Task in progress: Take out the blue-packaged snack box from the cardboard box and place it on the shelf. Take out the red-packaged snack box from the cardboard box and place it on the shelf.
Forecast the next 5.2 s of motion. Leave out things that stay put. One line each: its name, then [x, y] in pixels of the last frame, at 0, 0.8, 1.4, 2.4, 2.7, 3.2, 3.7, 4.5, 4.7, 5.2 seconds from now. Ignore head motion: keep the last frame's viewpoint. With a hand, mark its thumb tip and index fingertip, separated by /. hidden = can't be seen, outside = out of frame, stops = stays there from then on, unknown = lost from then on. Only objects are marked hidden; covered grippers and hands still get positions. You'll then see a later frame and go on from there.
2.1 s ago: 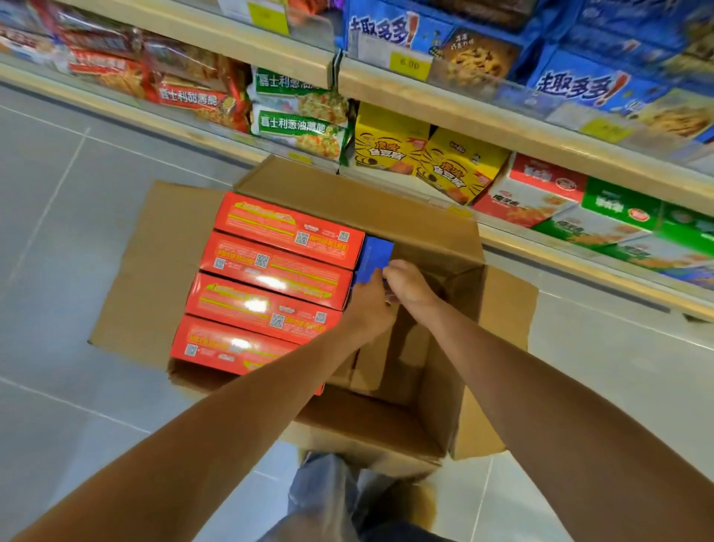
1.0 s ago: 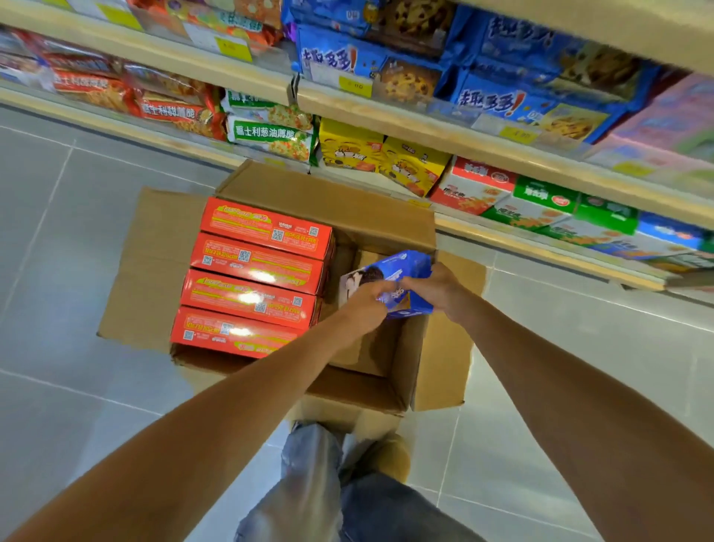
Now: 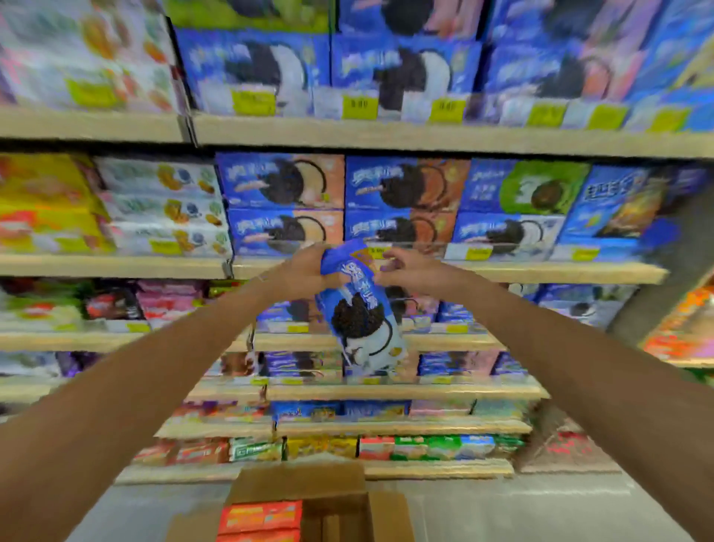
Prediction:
blue Oreo snack box: [360, 310] outside outside [412, 0] [411, 1] outside outside hidden hidden hidden
left hand: [350, 280]/[338, 263] outside outside outside outside [264, 16]/outside [215, 199]/[225, 190] [246, 477]/[225, 491] outside outside
right hand: [371, 280]/[378, 258] [474, 8]/outside [470, 3]/outside outside [392, 0]/outside [369, 18]/[352, 16] [294, 227]/[275, 232] [274, 401]/[269, 411] [279, 453]/[273, 461] [307, 492]/[296, 491]

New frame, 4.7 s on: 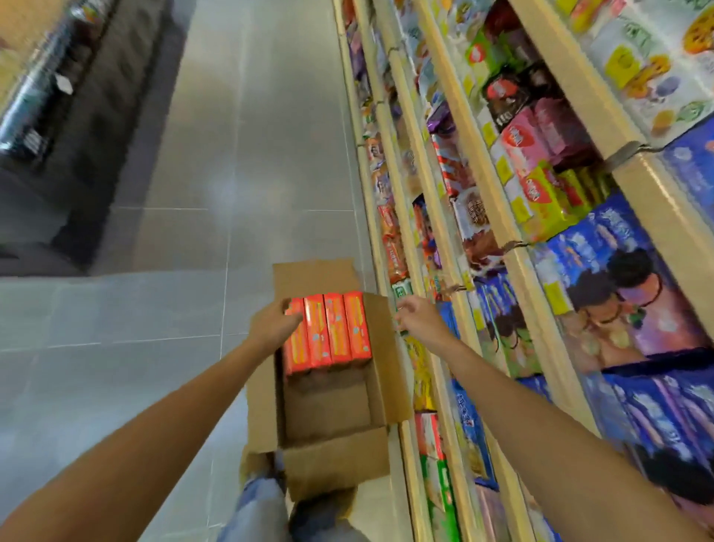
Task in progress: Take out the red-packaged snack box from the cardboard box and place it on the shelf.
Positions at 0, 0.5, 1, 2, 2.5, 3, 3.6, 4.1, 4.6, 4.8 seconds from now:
open cardboard box: [326, 380] [326, 380] [330, 382] [313, 380] [296, 331] [252, 218] [271, 18] outside outside outside
red Choco Pie snack box: [295, 338] [295, 338] [295, 338] [283, 336] [257, 266] [202, 125] outside outside outside outside
red Choco Pie snack box: [317, 331] [317, 331] [317, 331] [304, 330] [292, 263] [254, 133] outside outside outside outside
left hand: [306, 311]/[298, 307] [306, 372]/[295, 358] [283, 378]/[276, 372] [259, 368]/[260, 371] [219, 316]/[221, 323] [150, 195]/[150, 205] [182, 24]/[179, 27] outside outside outside
right hand: [400, 314]/[392, 311] [374, 358]/[374, 347] [370, 368]/[386, 348] [363, 354]/[363, 357] [383, 309]/[383, 314] [377, 207]/[378, 205] [361, 38]/[361, 24] outside outside outside

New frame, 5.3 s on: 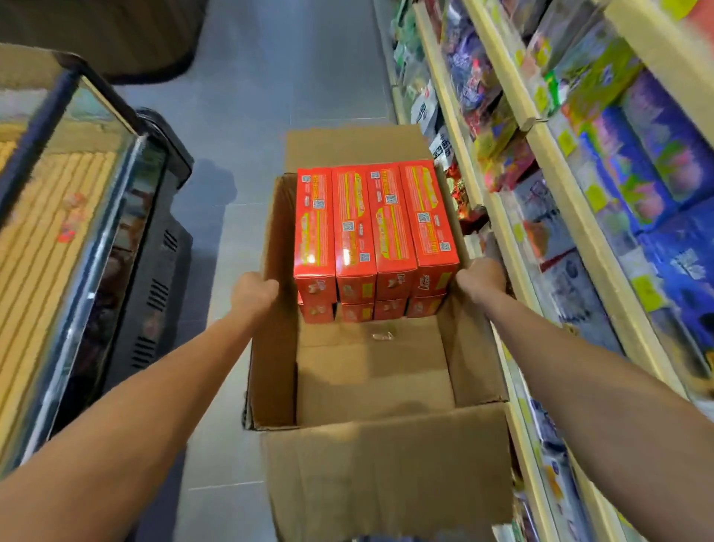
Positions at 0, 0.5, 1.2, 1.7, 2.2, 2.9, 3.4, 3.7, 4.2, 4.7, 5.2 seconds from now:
open cardboard box: [374, 318] [381, 312] [383, 352] [381, 344] stops
red Choco Pie snack box: [315, 226] [343, 243] [357, 295] [364, 291] stops
red Choco Pie snack box: [354, 224] [368, 242] [376, 295] [384, 291] stops
left hand: [271, 286]/[269, 290] [315, 283]/[315, 286] [338, 320]/[336, 324] [365, 307]/[360, 301] [382, 246]/[377, 241] [431, 181]/[430, 175] [467, 138]/[468, 141] [455, 166]/[462, 168] [399, 214]/[426, 213] [411, 197]/[427, 200] [387, 252]/[399, 254]
right hand: [466, 273]/[474, 263] [438, 278]/[437, 281] [427, 326]/[427, 327] [424, 311]/[424, 306] [427, 264]/[424, 258] [467, 201]/[460, 199] [491, 146]/[478, 145] [485, 185]/[475, 189] [408, 238]/[399, 240] [414, 228]/[404, 225] [398, 271]/[395, 273]

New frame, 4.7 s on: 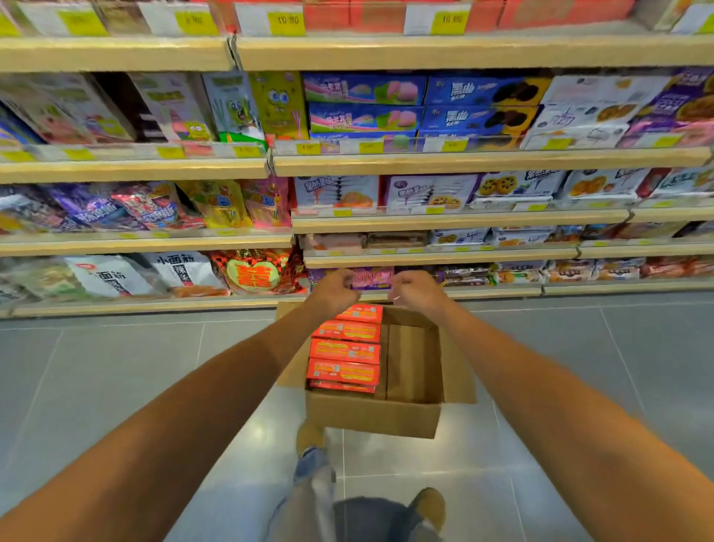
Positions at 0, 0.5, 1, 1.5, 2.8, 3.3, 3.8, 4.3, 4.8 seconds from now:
red Choco Pie snack box: [343, 372] [343, 372] [342, 370] [342, 374] [336, 182] outside outside outside outside
left hand: [359, 290]/[354, 277] [344, 336]/[341, 324] [366, 379]/[366, 361] [352, 380]/[359, 361] [340, 177]/[346, 138] outside outside unknown
right hand: [397, 293]/[391, 302] [373, 325]/[370, 330] [384, 365]/[383, 368] [376, 370]/[375, 370] [380, 169]/[383, 144] outside unknown

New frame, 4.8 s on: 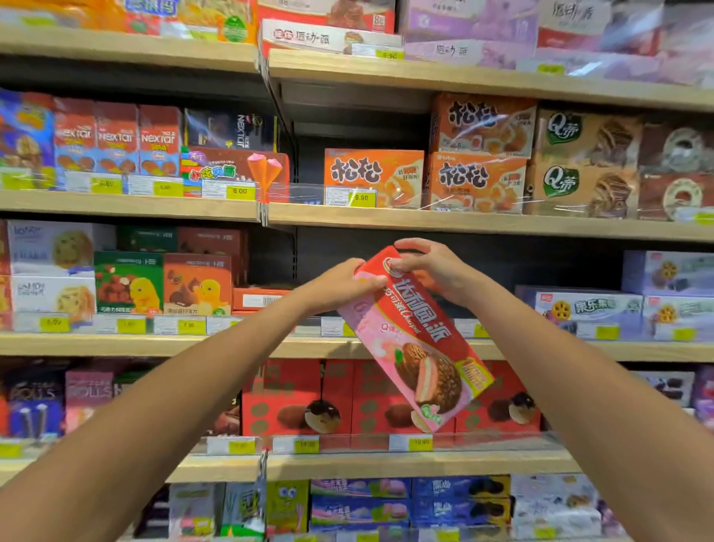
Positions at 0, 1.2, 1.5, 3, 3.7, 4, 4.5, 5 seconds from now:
red Choco Pie snack box: [415, 339] [370, 301] [363, 299] [352, 295] stops
left hand: [395, 282]/[384, 284] [323, 298]/[311, 275] [315, 301]/[307, 267] [330, 340]/[335, 328] outside outside outside outside
right hand: [386, 267]/[389, 249] [409, 306]/[417, 299] [400, 304]/[405, 301] [395, 341]/[388, 332] outside outside outside outside

